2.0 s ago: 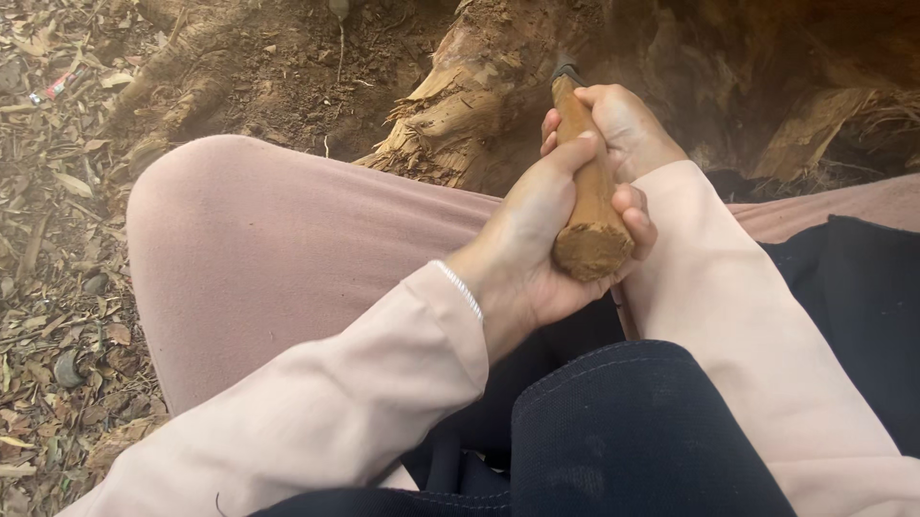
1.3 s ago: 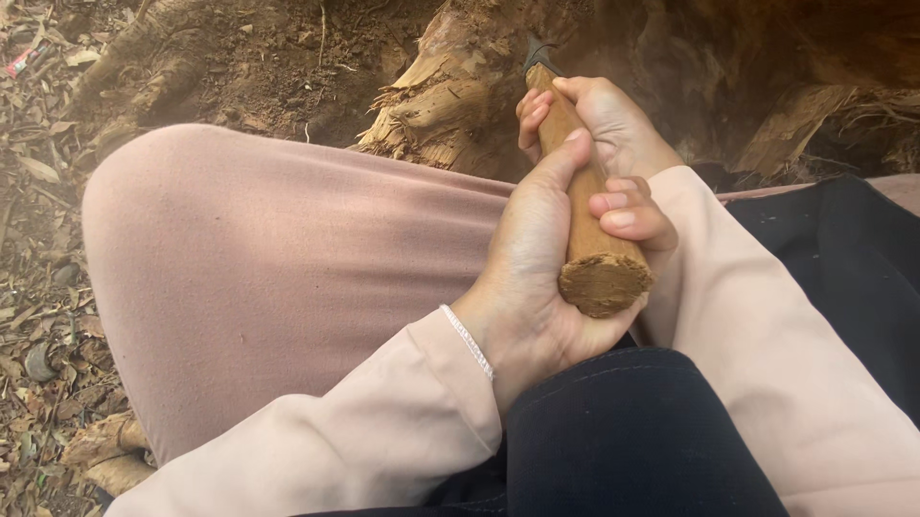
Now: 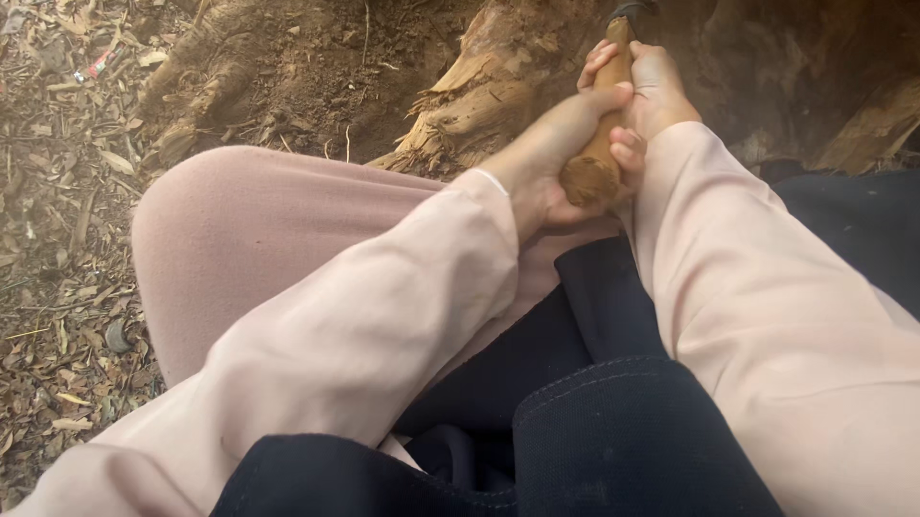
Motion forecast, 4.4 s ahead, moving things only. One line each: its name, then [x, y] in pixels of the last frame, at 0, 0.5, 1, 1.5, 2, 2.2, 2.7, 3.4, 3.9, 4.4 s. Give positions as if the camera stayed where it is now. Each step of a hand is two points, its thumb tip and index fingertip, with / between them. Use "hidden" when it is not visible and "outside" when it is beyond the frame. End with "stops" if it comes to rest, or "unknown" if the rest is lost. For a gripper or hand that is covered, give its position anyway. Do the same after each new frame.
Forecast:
wooden-handled chisel: [607, 101] [595, 183] [634, 171] [619, 157] [607, 128] [611, 102] [624, 104] [644, 119] [626, 142] [645, 129]
left hand: [631, 76]/[635, 98] [606, 188]/[621, 216] [656, 161]/[675, 190] [644, 145]/[651, 175] [625, 110]/[637, 124] [625, 88]/[638, 109] [663, 101]/[658, 122] [656, 111]/[667, 140] [622, 124]/[660, 155] [643, 85]/[670, 103]
right hand: [621, 27]/[597, 35] [605, 79]/[587, 101] [630, 75]/[607, 114] [614, 75]/[597, 103] [611, 54]/[593, 87] [611, 38]/[596, 64] [655, 18]/[617, 48] [642, 42]/[620, 67] [623, 56]/[606, 76] [619, 37]/[613, 55]

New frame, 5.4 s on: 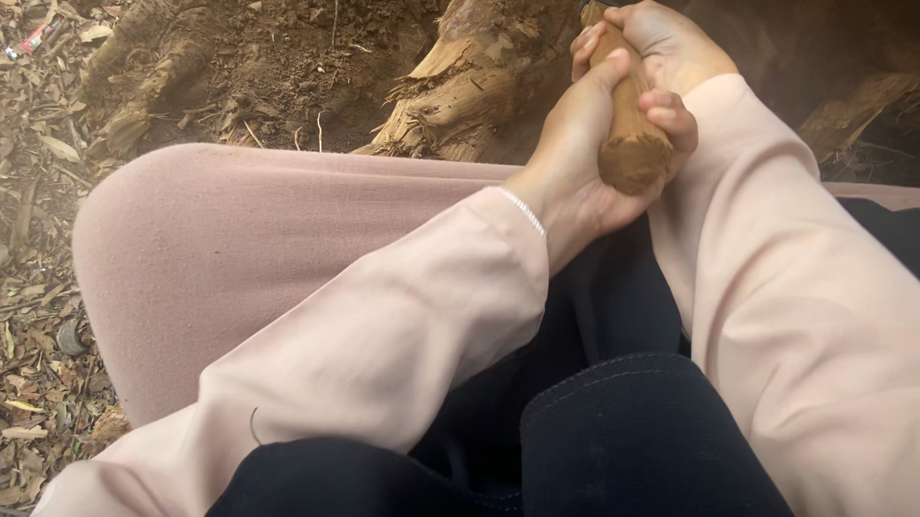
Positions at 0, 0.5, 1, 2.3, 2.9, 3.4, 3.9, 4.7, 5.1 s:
wooden-handled chisel: [621, 83] [593, 118] [548, 138] [564, 184] [548, 182] [572, 208] [574, 166] [574, 203] [616, 189]
left hand: [623, 56]/[648, 77] [608, 108]/[616, 131] [563, 130]/[570, 156] [573, 179]/[613, 230] [535, 172]/[580, 234] [571, 164]/[622, 215] [579, 123]/[624, 161] [609, 251]/[640, 311] [662, 195]/[693, 241]
right hand: [602, 14]/[590, 36] [609, 34]/[596, 55] [554, 60]/[543, 82] [561, 66]/[553, 83] [544, 62]/[543, 77] [551, 58]/[551, 69] [566, 38]/[565, 49] [536, 75]/[533, 105] [554, 68]/[554, 108]

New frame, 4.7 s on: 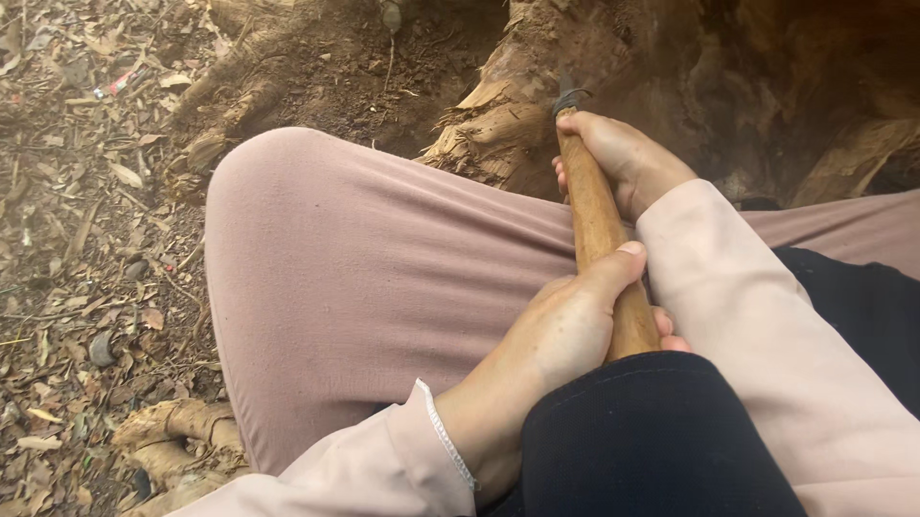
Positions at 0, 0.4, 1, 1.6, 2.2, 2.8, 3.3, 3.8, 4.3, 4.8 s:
wooden-handled chisel: [595, 223] [634, 214] [665, 170] [615, 143] [626, 134] [610, 117] [578, 162] [586, 149] [617, 126] [605, 110]
left hand: [629, 252]/[658, 311] [676, 204]/[705, 253] [692, 151]/[724, 203] [626, 123]/[660, 157] [634, 121]/[649, 156] [626, 117]/[622, 120] [582, 155]/[611, 182] [589, 125]/[614, 152] [642, 110]/[647, 126] [624, 121]/[628, 141]
right hand: [561, 117]/[558, 144] [577, 113]/[577, 147] [589, 86]/[590, 121] [570, 69]/[572, 93] [608, 47]/[594, 77] [623, 47]/[609, 67] [586, 80]/[573, 98] [566, 76]/[566, 90] [582, 38]/[577, 62] [587, 28]/[576, 63]

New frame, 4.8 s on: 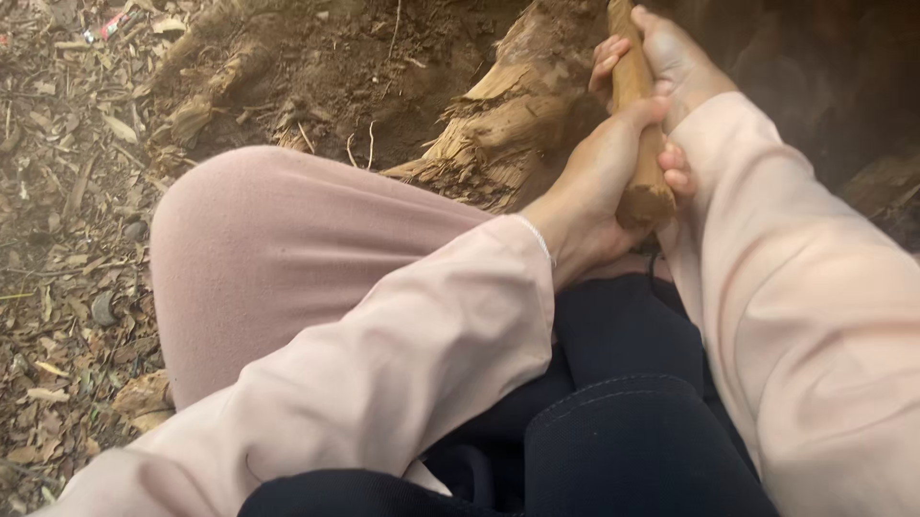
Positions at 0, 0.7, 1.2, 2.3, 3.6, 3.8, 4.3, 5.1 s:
wooden-handled chisel: [635, 98] [643, 157] [602, 156] [690, 124] [647, 127] [640, 99] [595, 70] [631, 77]
left hand: [657, 116]/[658, 139] [673, 177]/[679, 211] [636, 173]/[646, 211] [721, 109]/[754, 159] [657, 112]/[689, 165] [653, 86]/[675, 127] [611, 50]/[627, 68] [659, 78]/[651, 137]
right hand: outside/[607, 38] [625, 59]/[606, 77] [581, 60]/[566, 82] [624, 23]/[611, 53] [631, 26]/[612, 56] outside/[607, 24] outside unknown

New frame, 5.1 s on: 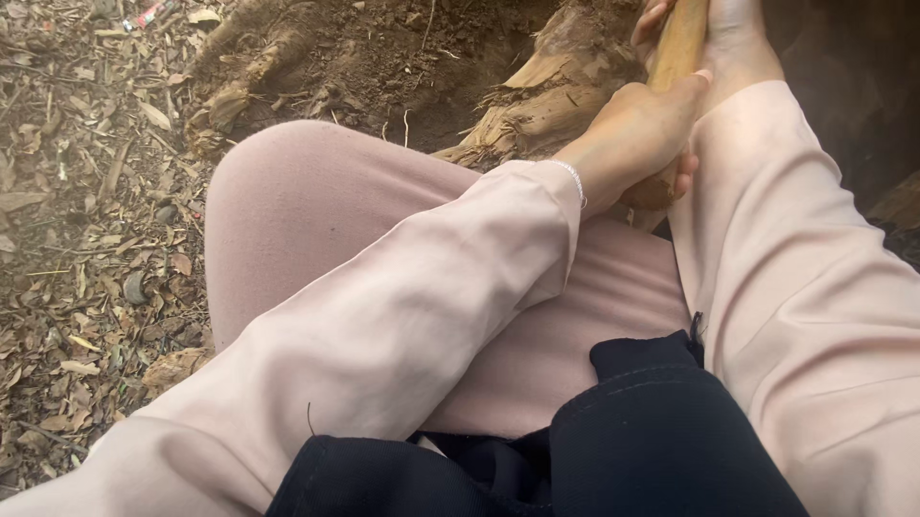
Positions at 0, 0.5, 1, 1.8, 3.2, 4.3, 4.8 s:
wooden-handled chisel: [673, 72] [672, 98] [715, 118] [706, 167] [676, 78] [651, 87] [675, 128]
left hand: [703, 73]/[689, 134] [692, 103]/[688, 137] [730, 98]/[743, 117] [727, 173]/[760, 217] [706, 69]/[707, 107] [677, 95]/[658, 139] [702, 132]/[696, 157]

